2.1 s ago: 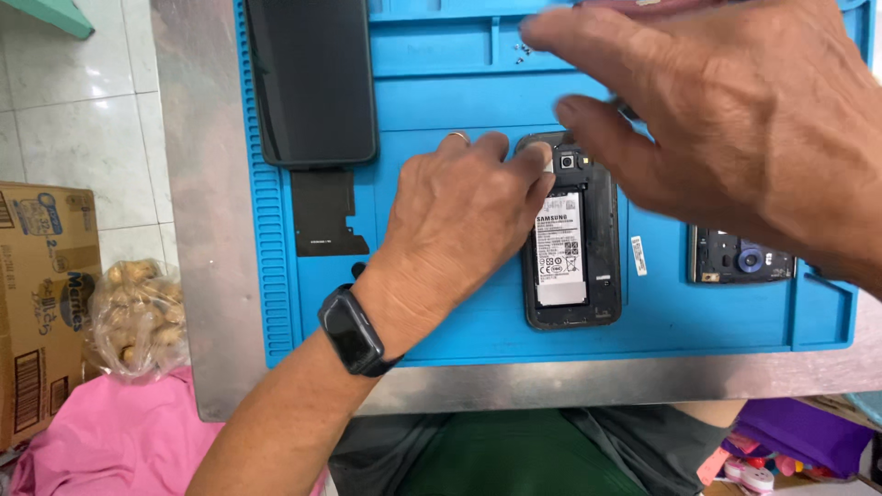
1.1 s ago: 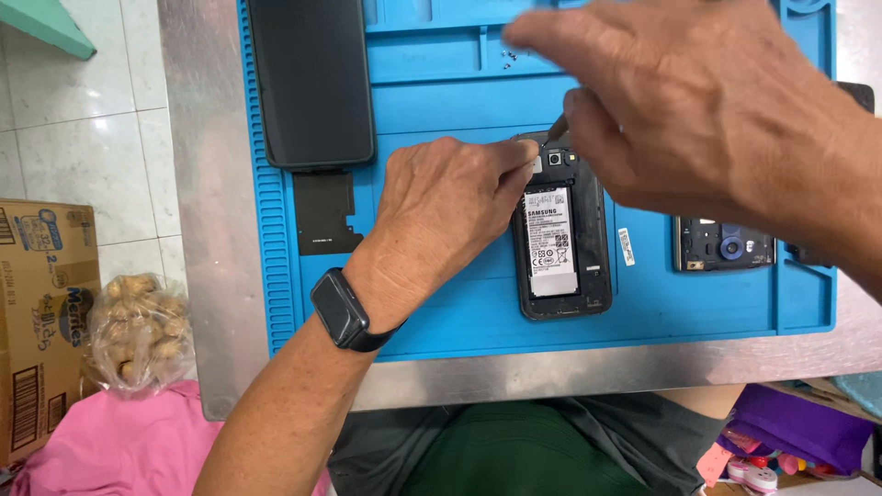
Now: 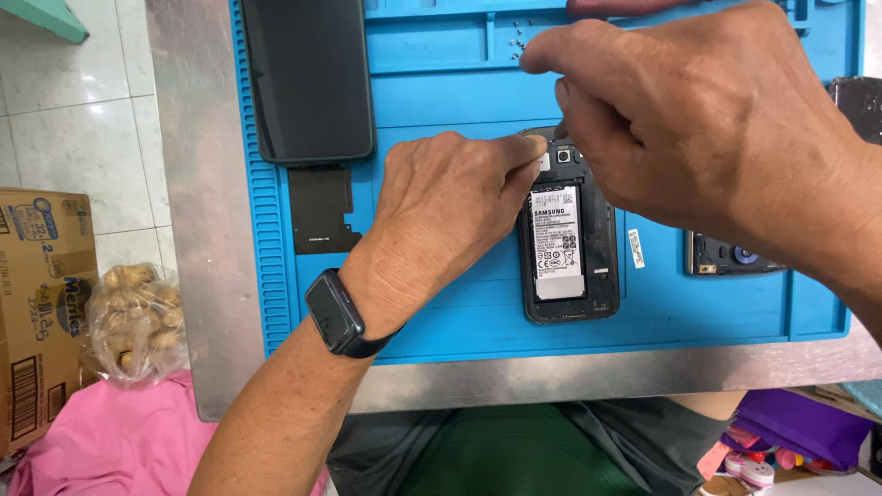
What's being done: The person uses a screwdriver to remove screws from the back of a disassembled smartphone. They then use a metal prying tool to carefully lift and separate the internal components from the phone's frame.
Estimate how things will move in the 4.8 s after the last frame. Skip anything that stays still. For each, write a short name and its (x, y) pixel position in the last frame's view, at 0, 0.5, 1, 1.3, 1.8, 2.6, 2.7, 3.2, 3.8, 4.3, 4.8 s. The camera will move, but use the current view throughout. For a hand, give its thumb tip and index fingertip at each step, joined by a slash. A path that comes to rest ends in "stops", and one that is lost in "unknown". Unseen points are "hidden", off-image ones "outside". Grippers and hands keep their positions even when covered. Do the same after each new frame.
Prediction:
gold precision screwdriver: (562, 128) (829, 29) (793, 71) (789, 64) (768, 86) (767, 102) (761, 99) (759, 94) hidden hidden (821, 65)
left hand: (521, 158)/(508, 184) (536, 148)/(515, 164) (546, 159)/(503, 162) (538, 157)/(512, 167) (549, 137)/(512, 149) (583, 202)/(514, 138) (581, 200)/(512, 143) (580, 250)/(525, 151) (585, 288)/(550, 148) (530, 299)/(530, 168) (528, 280)/(519, 178)
right hand: (585, 71)/(541, 58) (814, 152)/(799, 131) (847, 96)/(828, 43) (844, 99)/(809, 54) (824, 100)/(791, 68) (830, 103)/(792, 68) (828, 100)/(790, 69) (812, 90)/(807, 101) (827, 102)/(788, 115) (812, 91)/(761, 107) (837, 95)/(823, 62)

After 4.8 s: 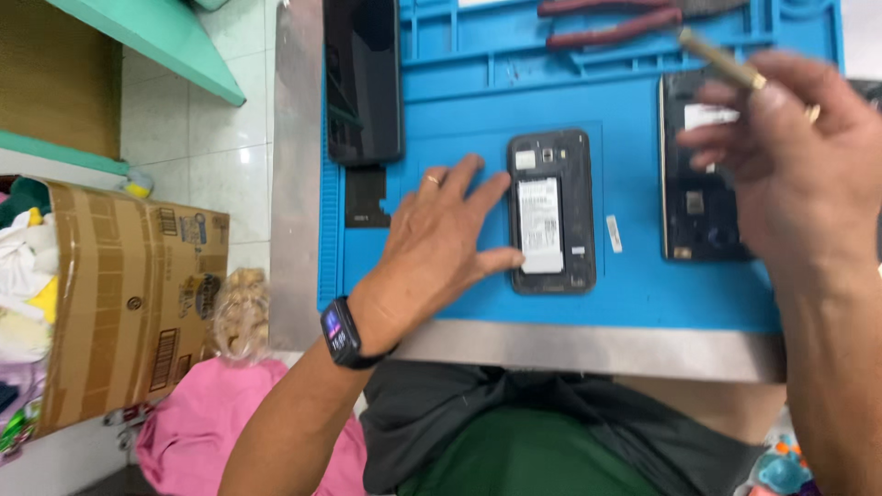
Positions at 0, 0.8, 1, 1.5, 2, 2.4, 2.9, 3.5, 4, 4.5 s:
gold precision screwdriver: (737, 72) (601, 53) (605, 55) (604, 59) (642, 96) (617, 151) (616, 152) (610, 156) stops
left hand: (513, 261)/(503, 176) (521, 166)/(502, 158) (521, 168)/(504, 158) (515, 164)/(503, 157) (481, 155)/(487, 163) (474, 162)/(485, 173) (489, 154)/(484, 174) (495, 155)/(489, 167) (509, 157)/(508, 136) (514, 146)/(498, 170)
right hand: (751, 93)/(745, 70) (610, 32)/(611, 44) (619, 35)/(618, 50) (618, 38)/(616, 54) (655, 79)/(659, 77) (622, 143)/(631, 141) (623, 144)/(635, 141) (616, 150)/(625, 145) (616, 146)/(622, 147) (615, 149)/(617, 154)

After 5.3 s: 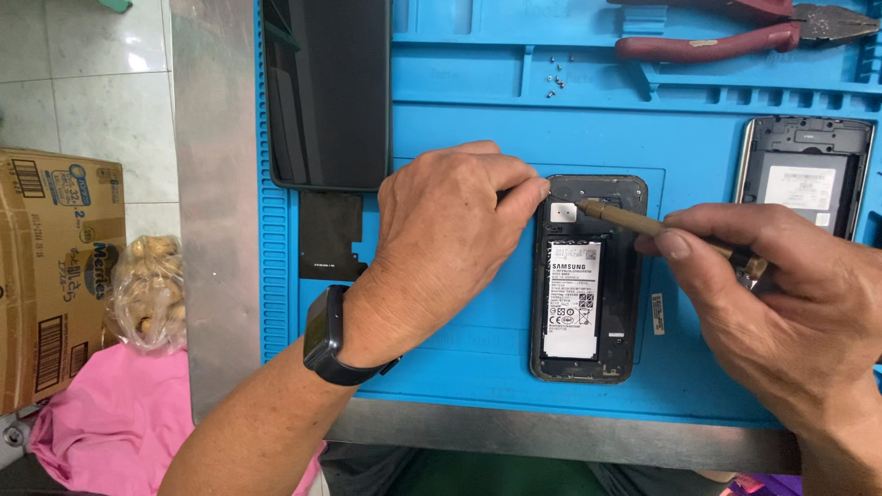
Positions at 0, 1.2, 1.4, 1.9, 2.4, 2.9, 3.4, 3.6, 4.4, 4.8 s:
gold precision screwdriver: (655, 229) (613, 192) (632, 186) (562, 188) (563, 190) (578, 189) (640, 167) (612, 179) (625, 174) (601, 180)
left hand: (537, 175)/(496, 228) (511, 167)/(481, 212) (517, 168)/(484, 209) (507, 167)/(485, 205) (511, 175)/(488, 210) (543, 278)/(495, 316) (502, 323)/(508, 326) (503, 315)/(507, 320) (495, 314)/(504, 324) (515, 304)/(517, 318)
right hand: (669, 227)/(670, 220) (641, 203)/(624, 179) (660, 192)/(647, 166) (590, 142)/(540, 126) (577, 149)/(538, 112) (594, 181)/(566, 110) (672, 139)/(623, 60) (643, 174)/(586, 118) (642, 144)/(614, 92) (621, 170)/(589, 117)

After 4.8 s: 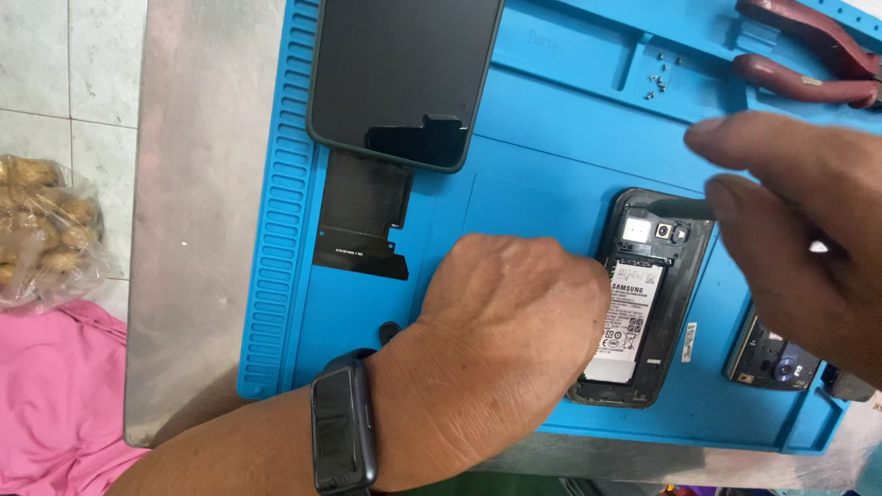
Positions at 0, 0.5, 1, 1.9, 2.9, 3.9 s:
gold precision screwdriver: (692, 208) (684, 210) (731, 205) (710, 206) (732, 199) (734, 211)
left hand: (557, 322)/(562, 337) (550, 320)/(559, 337) (538, 326)/(556, 337) (528, 330)/(551, 339) (543, 320)/(547, 331) (542, 320)/(542, 339)
right hand: (718, 202)/(697, 138) (718, 203)/(717, 112) (747, 219)/(718, 108) (739, 197)/(718, 141) (753, 202)/(746, 107) (742, 199)/(745, 95)

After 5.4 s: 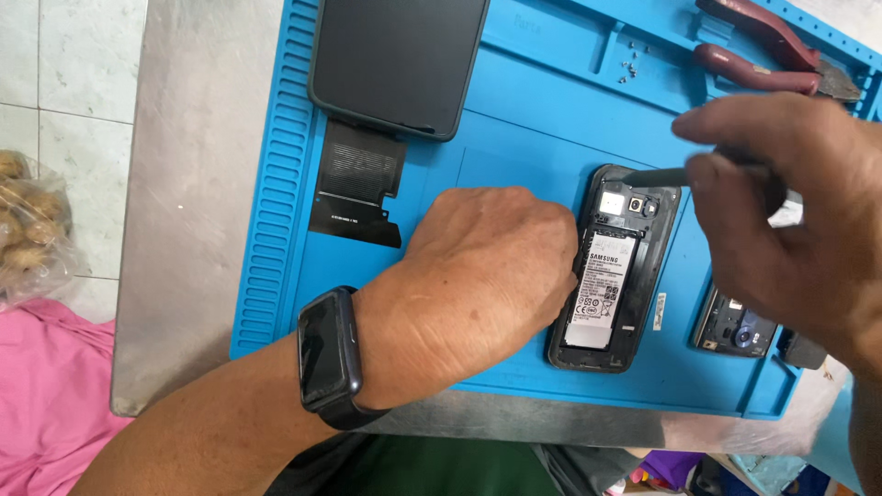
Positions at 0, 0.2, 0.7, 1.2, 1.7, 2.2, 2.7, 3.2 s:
gold precision screwdriver: (675, 176) (687, 175) (689, 167) (691, 168) (706, 175) (684, 179) (693, 176) (703, 175)
right hand: (699, 166)/(695, 121) (684, 171)/(697, 96) (693, 168)/(702, 79) (699, 156)/(707, 65) (729, 143)/(732, 90) (699, 157)/(708, 101) (714, 148)/(721, 98) (728, 143)/(730, 95)

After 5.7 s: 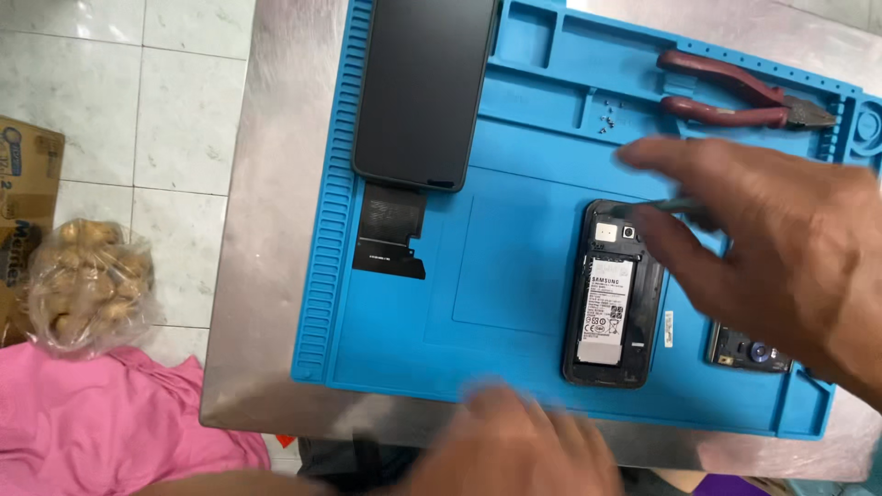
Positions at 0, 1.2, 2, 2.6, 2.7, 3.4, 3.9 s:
gold precision screwdriver: (673, 205) (635, 214) (660, 207) (648, 211) (664, 208) (671, 203) (704, 192)
left hand: (544, 475)/(531, 411) (582, 257)/(549, 270) (495, 272)/(512, 287) (511, 260)/(522, 280) (507, 259)/(518, 280) (530, 257)/(522, 277) (583, 263)/(551, 244)
right hand: (638, 217)/(633, 152) (654, 196)/(620, 144) (673, 177)/(656, 148) (665, 191)/(655, 154) (670, 184)/(657, 143) (670, 187)/(664, 141) (719, 169)/(694, 179)

